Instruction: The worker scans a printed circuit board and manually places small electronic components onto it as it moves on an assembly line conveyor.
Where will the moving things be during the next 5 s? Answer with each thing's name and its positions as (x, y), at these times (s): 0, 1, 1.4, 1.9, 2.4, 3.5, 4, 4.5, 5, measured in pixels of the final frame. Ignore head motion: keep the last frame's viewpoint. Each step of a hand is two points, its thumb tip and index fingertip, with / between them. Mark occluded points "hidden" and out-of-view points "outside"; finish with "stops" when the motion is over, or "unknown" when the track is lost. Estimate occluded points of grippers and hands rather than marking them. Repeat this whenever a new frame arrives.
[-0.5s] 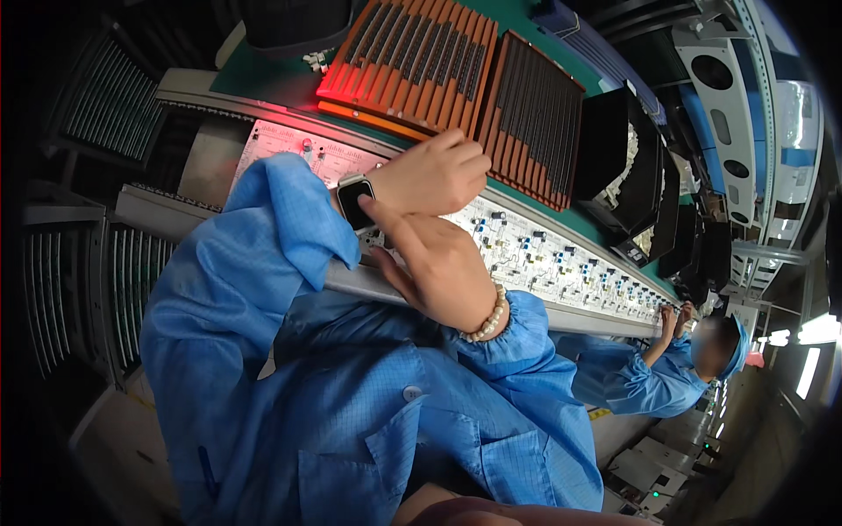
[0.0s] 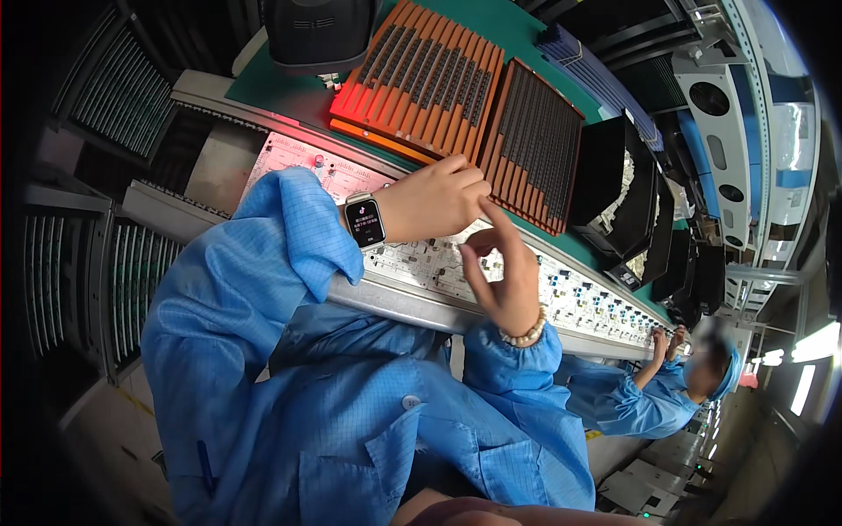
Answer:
small black electronic component: hidden hidden hidden hidden hidden (545, 220) (327, 235) (322, 239) (322, 242)
left hand: (463, 213)/(460, 206) (352, 217)/(354, 206) (349, 222)/(355, 211) (351, 222)/(359, 214) (338, 250)/(358, 215) (245, 184)/(245, 166) (253, 189)/(257, 179) (256, 193)/(258, 181) (258, 196)/(258, 183)
right hand: (463, 248)/(482, 198) (525, 223)/(536, 200) (522, 224)/(535, 201) (521, 225)/(533, 202) (538, 221)/(552, 203) (546, 224)/(551, 221) (333, 241)/(340, 233) stops

